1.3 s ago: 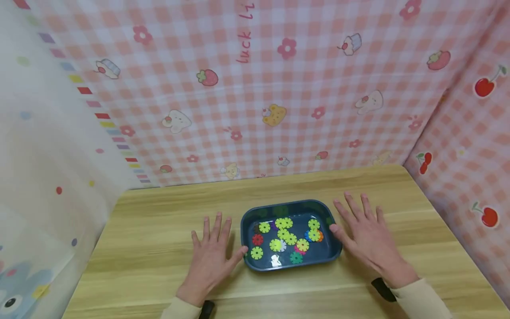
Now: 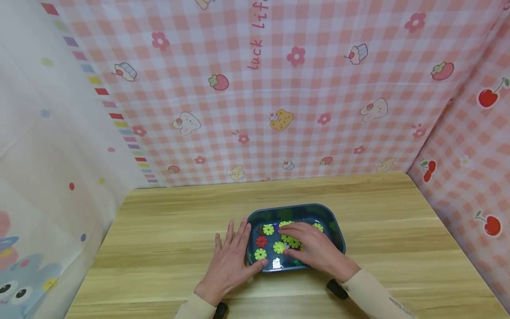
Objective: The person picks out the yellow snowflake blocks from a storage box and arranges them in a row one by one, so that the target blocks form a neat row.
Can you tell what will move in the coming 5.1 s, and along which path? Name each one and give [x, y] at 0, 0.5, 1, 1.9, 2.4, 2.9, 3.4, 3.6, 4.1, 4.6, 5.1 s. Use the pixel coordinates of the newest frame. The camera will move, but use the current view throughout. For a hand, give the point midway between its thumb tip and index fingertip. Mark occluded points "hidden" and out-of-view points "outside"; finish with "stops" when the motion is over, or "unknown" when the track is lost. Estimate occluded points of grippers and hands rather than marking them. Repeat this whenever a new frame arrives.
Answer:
yellow snowflake block: [279, 247] [279, 247] [279, 247] [281, 244] [283, 256] [275, 277] [268, 295] [266, 299] [261, 307] stops
right hand: [278, 238] [275, 243] [275, 244] [277, 241] [278, 253] [271, 273] [263, 290] [261, 294] [257, 301] [260, 303] [261, 305]

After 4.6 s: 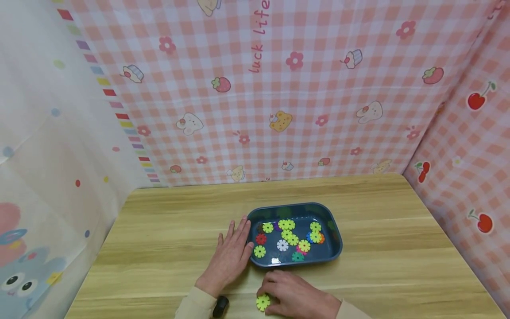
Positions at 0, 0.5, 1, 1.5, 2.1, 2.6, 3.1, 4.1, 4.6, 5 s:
right hand: [259, 298] [261, 300] [266, 289] [290, 251] [297, 240] [297, 241] [291, 240] stops

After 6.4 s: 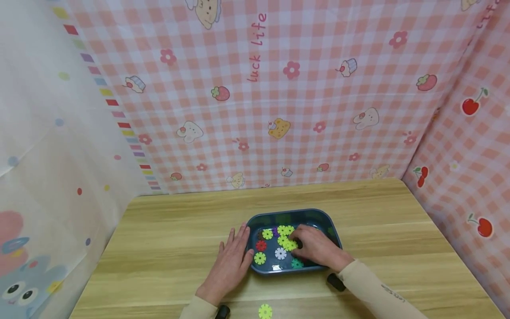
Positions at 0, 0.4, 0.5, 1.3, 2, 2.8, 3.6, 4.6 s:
yellow snowflake block: [291, 245] [292, 243] [292, 243] [286, 261] [280, 288] [280, 308] stops
right hand: [287, 243] [287, 240] [287, 240] [281, 259] [274, 284] [274, 302] stops

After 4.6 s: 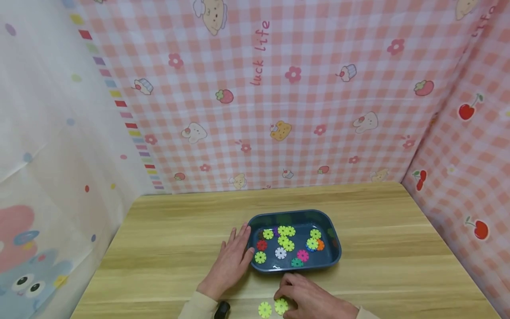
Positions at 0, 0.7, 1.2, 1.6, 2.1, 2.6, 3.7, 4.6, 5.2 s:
yellow snowflake block: [261, 258] [261, 258] [261, 258] [261, 258] [261, 258] [260, 257] [270, 256] [271, 255] [274, 249]
right hand: [276, 302] [277, 280] [269, 256] [263, 250] [257, 251] [255, 254] [265, 252] [266, 252] [270, 245]

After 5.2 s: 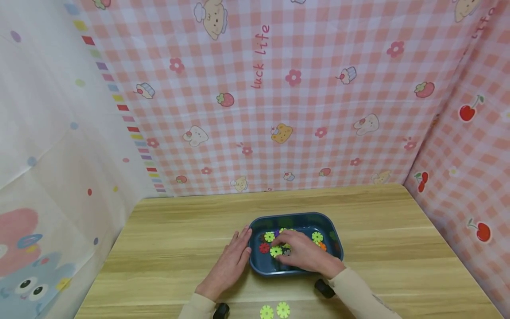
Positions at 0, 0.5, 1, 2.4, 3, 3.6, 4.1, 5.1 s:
yellow snowflake block: [276, 252] [281, 255] [288, 263] [299, 294] [300, 304] [299, 307] stops
right hand: [271, 248] [276, 251] [282, 260] [292, 291] [293, 299] stops

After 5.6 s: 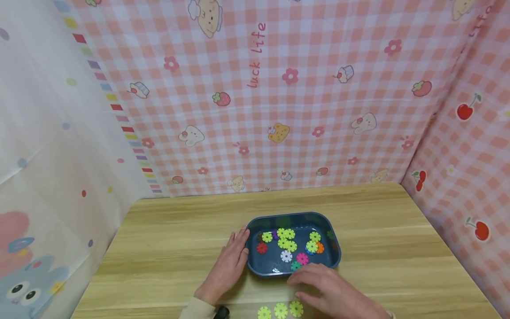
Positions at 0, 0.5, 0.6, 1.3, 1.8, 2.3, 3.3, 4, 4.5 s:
right hand: [287, 284] [286, 254] [286, 249] [272, 230] [266, 227] [264, 231] [264, 237] [264, 241] [264, 242]

